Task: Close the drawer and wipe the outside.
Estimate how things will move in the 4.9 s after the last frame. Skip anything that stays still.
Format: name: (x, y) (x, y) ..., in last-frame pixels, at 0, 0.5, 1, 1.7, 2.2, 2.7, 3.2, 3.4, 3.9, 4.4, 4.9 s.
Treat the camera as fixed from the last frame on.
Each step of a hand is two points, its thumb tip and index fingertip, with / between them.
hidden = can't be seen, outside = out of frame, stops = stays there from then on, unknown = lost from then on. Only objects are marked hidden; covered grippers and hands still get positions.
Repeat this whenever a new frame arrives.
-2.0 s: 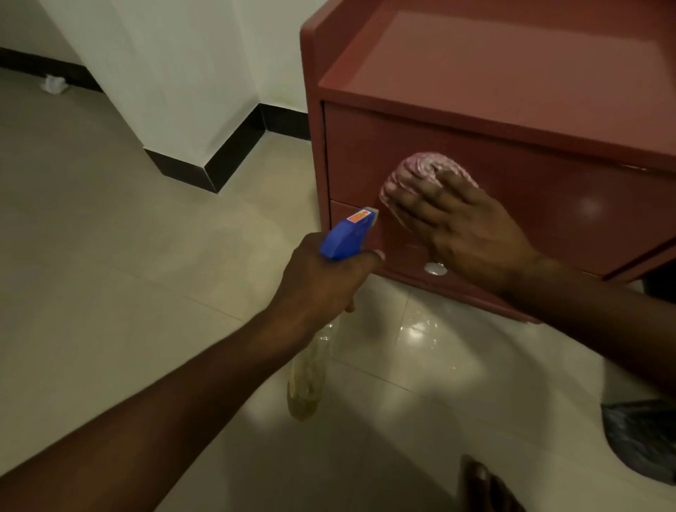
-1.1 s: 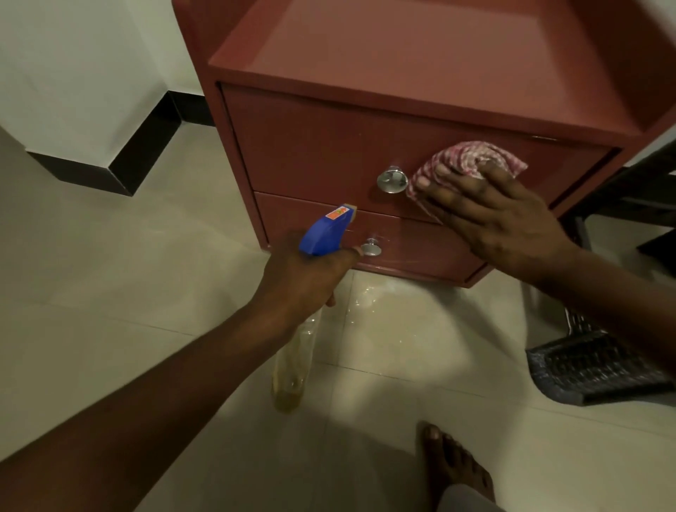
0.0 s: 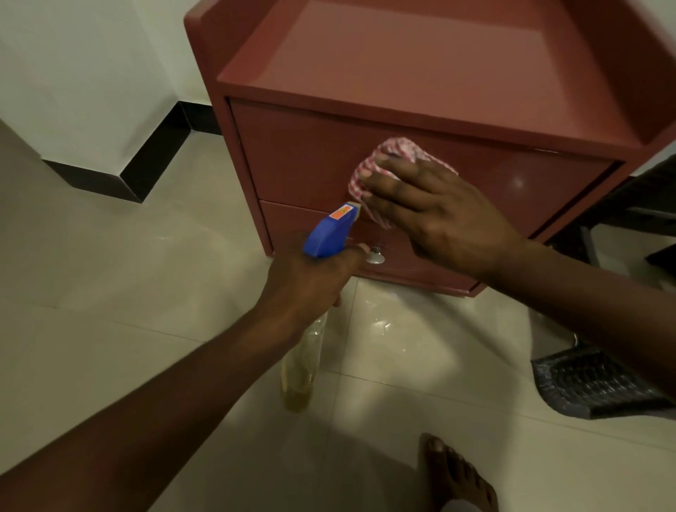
spray bottle with blue nozzle: (330, 233) (318, 233) (338, 236) (404, 267) (421, 275) (418, 286) (408, 301) (405, 303) (390, 292) (374, 293) (365, 285)
red and white checkered rag: (393, 165) (407, 146) (398, 179) (562, 169) (492, 256) (493, 208) (512, 242) (485, 228) (470, 283) (406, 238) (374, 238)
left hand: (363, 242)/(349, 259) (352, 242)/(336, 256) (378, 244)/(362, 262) (434, 282)/(411, 297) (454, 291)/(428, 305) (447, 302)/(424, 313) (434, 314)/(406, 325) (432, 318)/(405, 328) (418, 309)/(396, 317) (403, 308)/(385, 319) (394, 300)/(377, 310)
right hand: (412, 201)/(370, 180) (416, 188)/(384, 163) (401, 219)/(373, 204) (550, 221)/(528, 190) (511, 284)/(479, 268) (495, 240)/(469, 227) (525, 275)/(499, 261) (489, 258)/(464, 245) (493, 296)/(468, 293) (423, 264)/(401, 258) (391, 263)/(378, 253)

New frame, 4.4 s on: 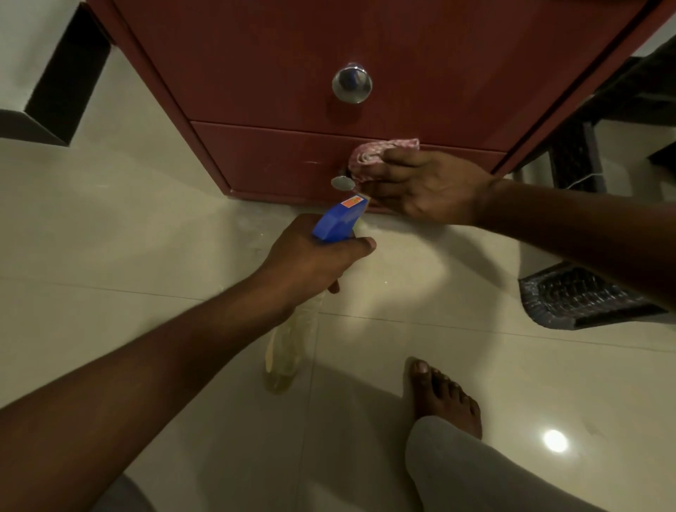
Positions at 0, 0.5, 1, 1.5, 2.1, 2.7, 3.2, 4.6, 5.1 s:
spray bottle with blue nozzle: (338, 222) (326, 213) (288, 223) (286, 222) (289, 217) (239, 216) (185, 223) (151, 221) (181, 212)
red and white checkered rag: (378, 155) (340, 158) (374, 172) (355, 191) (398, 199) (273, 153) (236, 150) hidden (353, 199)
left hand: (373, 237)/(354, 251) (362, 228)/(343, 242) (325, 234)/(306, 253) (323, 233)/(307, 249) (327, 229)/(309, 245) (278, 220)/(264, 241) (229, 225)/(217, 248) (199, 216)/(185, 241) (228, 213)/(216, 239)
right hand: (400, 185)/(375, 180) (362, 187)/(347, 177) (397, 192)/(366, 183) (366, 213)/(328, 205) (423, 216)/(413, 215) (307, 192)/(281, 181) (273, 174)/(232, 168) unknown

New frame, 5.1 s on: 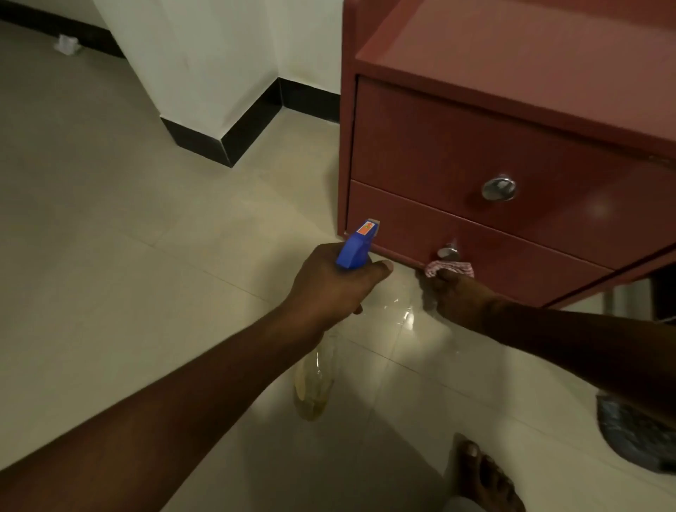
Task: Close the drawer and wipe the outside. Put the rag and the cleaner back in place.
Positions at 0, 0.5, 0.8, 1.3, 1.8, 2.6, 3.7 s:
spray bottle with blue nozzle: (356, 247) (420, 224) (425, 194) hidden hidden hidden hidden
red and white checkered rag: (448, 269) (559, 293) (526, 298) hidden hidden hidden hidden
left hand: (389, 257)/(372, 273) (456, 230)/(436, 243) (465, 174)/(444, 208) unknown
right hand: (461, 298)/(455, 286) (560, 333)/(546, 336) (543, 301)/(521, 294) unknown

